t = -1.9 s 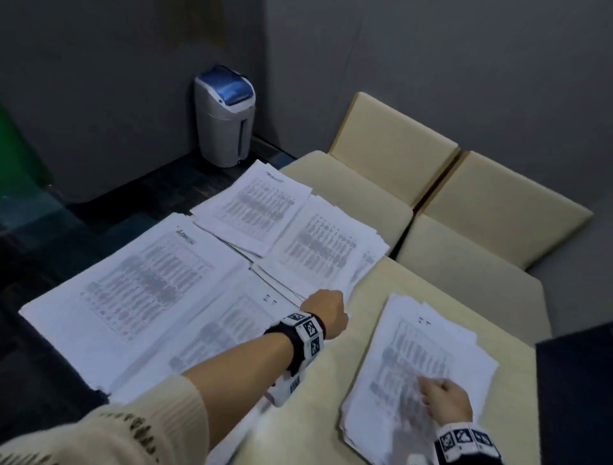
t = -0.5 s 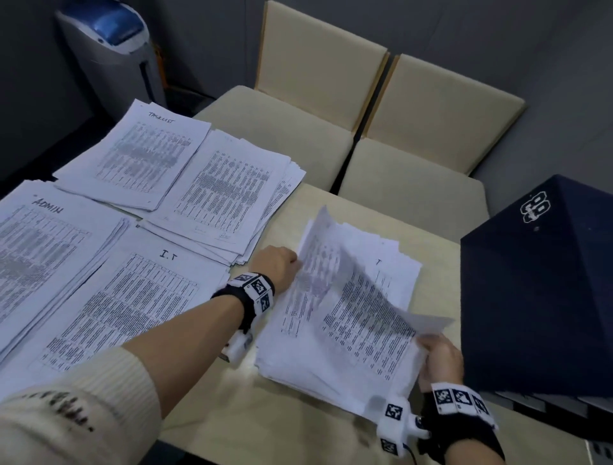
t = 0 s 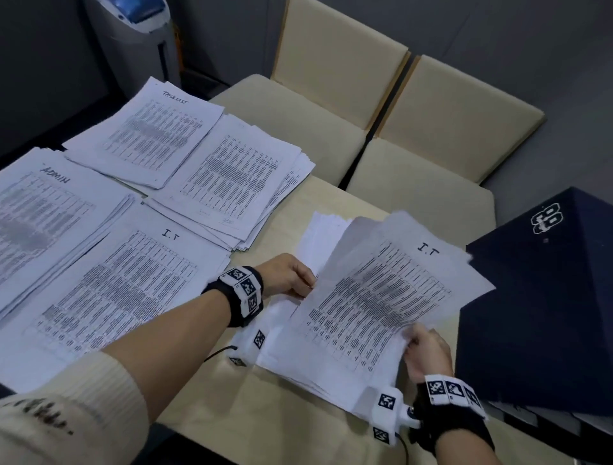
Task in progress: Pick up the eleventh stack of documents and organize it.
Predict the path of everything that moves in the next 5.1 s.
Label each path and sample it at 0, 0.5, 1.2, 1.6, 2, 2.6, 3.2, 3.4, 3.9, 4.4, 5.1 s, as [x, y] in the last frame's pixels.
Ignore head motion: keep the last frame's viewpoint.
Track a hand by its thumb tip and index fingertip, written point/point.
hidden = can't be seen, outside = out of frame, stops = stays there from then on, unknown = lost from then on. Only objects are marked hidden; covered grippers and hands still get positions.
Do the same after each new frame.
thin bunch of printed sheets marked I.T: [374, 305] [376, 332] [389, 247] [396, 220] [354, 217] [132, 278] [117, 288] stops
printed sheet boldly marked TASK LIST: hidden [319, 331] [319, 331] [319, 331] [319, 331] [319, 331] [319, 331] [319, 331] [364, 299] [384, 300] [366, 291]
left hand: [306, 297]/[319, 293] [320, 281]/[297, 268] [327, 264]/[332, 247] [325, 227]/[326, 212] [298, 237]/[283, 238] [59, 290]/[39, 292] [257, 247]/[251, 241] [301, 270]/[296, 264] [310, 264]/[302, 272] [303, 256]/[289, 264] [328, 251]/[306, 242]
right hand: [406, 332]/[416, 333] [411, 353]/[411, 345] [414, 283]/[416, 281] [418, 253]/[420, 250] [381, 227]/[377, 237] [356, 301]/[357, 303] [377, 325]/[377, 328] [397, 324]/[398, 327] [382, 298]/[394, 306] [427, 311]/[424, 301] [413, 295]/[409, 287]

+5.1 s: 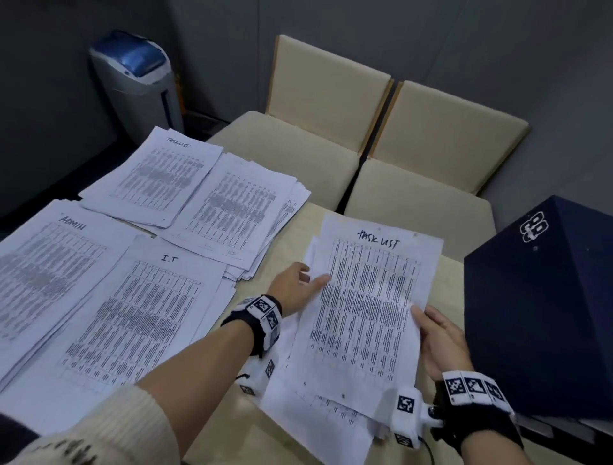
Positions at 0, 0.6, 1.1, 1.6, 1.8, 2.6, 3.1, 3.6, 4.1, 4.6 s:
printed sheet boldly marked TASK LIST: [364, 312] [234, 274] [78, 197] [156, 171] stops
bunch of printed sheets marked I.T: [316, 422] [316, 422] [316, 422] [316, 422] [316, 422] [336, 356] [408, 360] [381, 371] [402, 362] [414, 357]
left hand: [327, 276]/[307, 268] [194, 300]/[194, 302] [35, 228]/[39, 227] [120, 167]/[117, 170] [113, 177]/[99, 163] [301, 301]/[290, 282] [310, 301]/[296, 289] [312, 310]/[293, 301] [319, 313]/[314, 316] [329, 303]/[327, 311]
right hand: [412, 312]/[407, 305] [325, 302]/[320, 304] [243, 312]/[246, 312] [227, 297]/[240, 311] [240, 323]/[244, 321] [385, 344]/[410, 347] [414, 339]/[429, 339] [406, 366]/[400, 359] [408, 361]/[407, 354] [417, 342]/[420, 338]

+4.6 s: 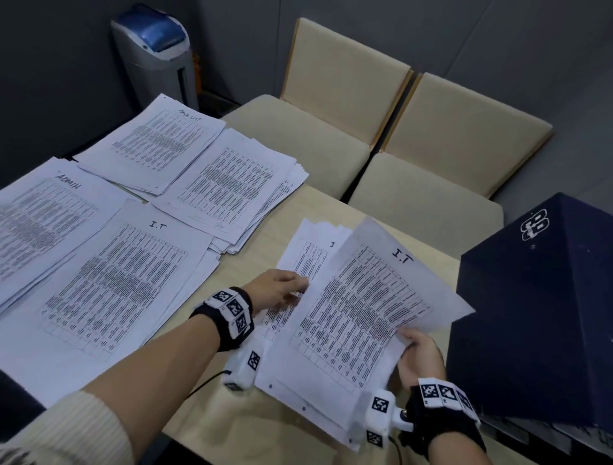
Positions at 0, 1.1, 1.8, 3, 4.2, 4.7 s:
bunch of printed sheets marked I.T: [356, 321] [349, 318] [361, 341] [346, 331] [358, 330] [358, 320]
left hand: [308, 281]/[306, 290] [276, 299]/[290, 291] [290, 286]/[277, 299] [295, 271]/[289, 284] [297, 296]/[287, 298] [308, 268]/[303, 272]
right hand: [397, 331]/[400, 327] [391, 326]/[390, 318] [411, 345]/[415, 341] [404, 331]/[405, 337] [400, 345]/[403, 340] [399, 326]/[406, 322]

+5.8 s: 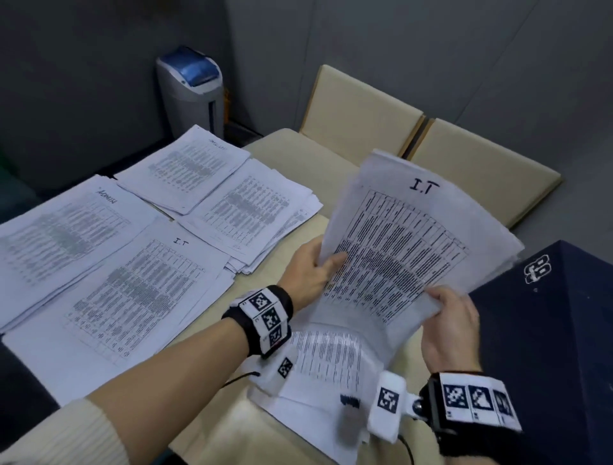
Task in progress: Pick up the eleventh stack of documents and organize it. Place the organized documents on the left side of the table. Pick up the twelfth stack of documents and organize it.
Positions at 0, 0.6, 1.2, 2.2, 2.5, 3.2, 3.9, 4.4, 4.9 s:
bunch of printed sheets marked I.T: [397, 257] [329, 241] [156, 271] [137, 302] stops
faintly marked task list sheet with black scribble: [324, 362] [324, 362] [324, 362] [333, 336] [346, 345] [392, 353] [267, 264] [168, 205] [198, 175]
left hand: [345, 252]/[343, 246] [266, 274]/[269, 263] [70, 273]/[73, 280] [299, 311]/[290, 309] [300, 311]/[295, 310] [315, 298]/[299, 305] [194, 288]/[194, 290] [85, 213]/[88, 212] [136, 170]/[135, 174]
right hand: [429, 290]/[436, 283] [354, 267]/[366, 262] [254, 289]/[247, 303] [364, 342]/[384, 345] [375, 347]/[377, 341] [413, 371]/[411, 365] [325, 310]/[318, 311] [237, 298]/[241, 300] [230, 304]/[229, 297]

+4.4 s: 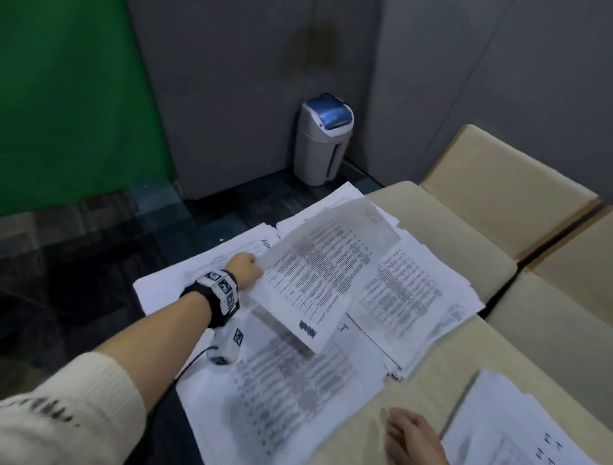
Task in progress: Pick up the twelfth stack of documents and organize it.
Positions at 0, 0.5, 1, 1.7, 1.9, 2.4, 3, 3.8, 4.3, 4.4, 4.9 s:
faintly marked task list sheet with black scribble: [318, 267] [341, 231] stops
thick bunch of printed sheets marked I.T: [512, 441] [512, 441] [512, 441] outside outside outside outside outside outside outside outside
left hand: [259, 271]/[261, 271] [295, 224]/[291, 226] [371, 271]/[363, 264] outside/[459, 450] outside [474, 440]/[452, 451] outside/[491, 461] outside/[497, 459] outside/[425, 428] [453, 455]/[433, 442] outside/[443, 450]
right hand: [389, 411]/[391, 412] [376, 412]/[378, 405] [411, 403]/[404, 406] outside outside outside outside outside outside outside outside

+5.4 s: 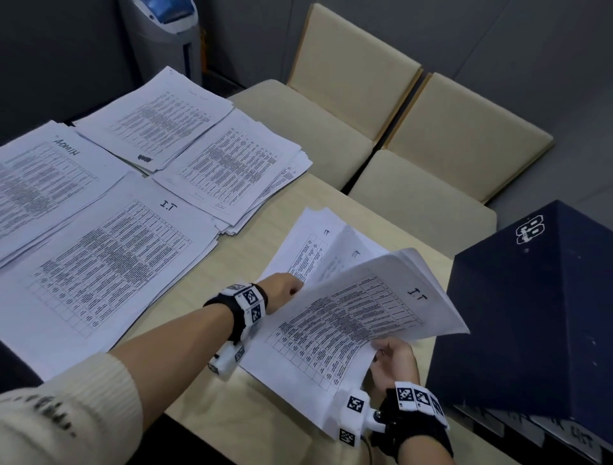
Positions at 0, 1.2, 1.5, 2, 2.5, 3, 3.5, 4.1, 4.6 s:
thick bunch of printed sheets marked I.T: [340, 328] [341, 329] [346, 328] [337, 330] [337, 318] [356, 312] [334, 316] [336, 324] [328, 314]
left hand: [288, 295]/[290, 301] [292, 290]/[308, 285] [296, 294]/[323, 280] [259, 260]/[250, 270] [292, 284]/[290, 285] [288, 251]/[273, 266] [306, 238]/[310, 271] [273, 264]/[261, 256] [298, 265]/[291, 271]
right hand: [371, 347]/[379, 346] [375, 331]/[386, 332] [385, 336]/[389, 325] [379, 334]/[382, 333] [379, 329]/[385, 322] [393, 333]/[404, 330] [380, 321]/[379, 310] [378, 318]/[382, 316] [372, 321]/[377, 318]

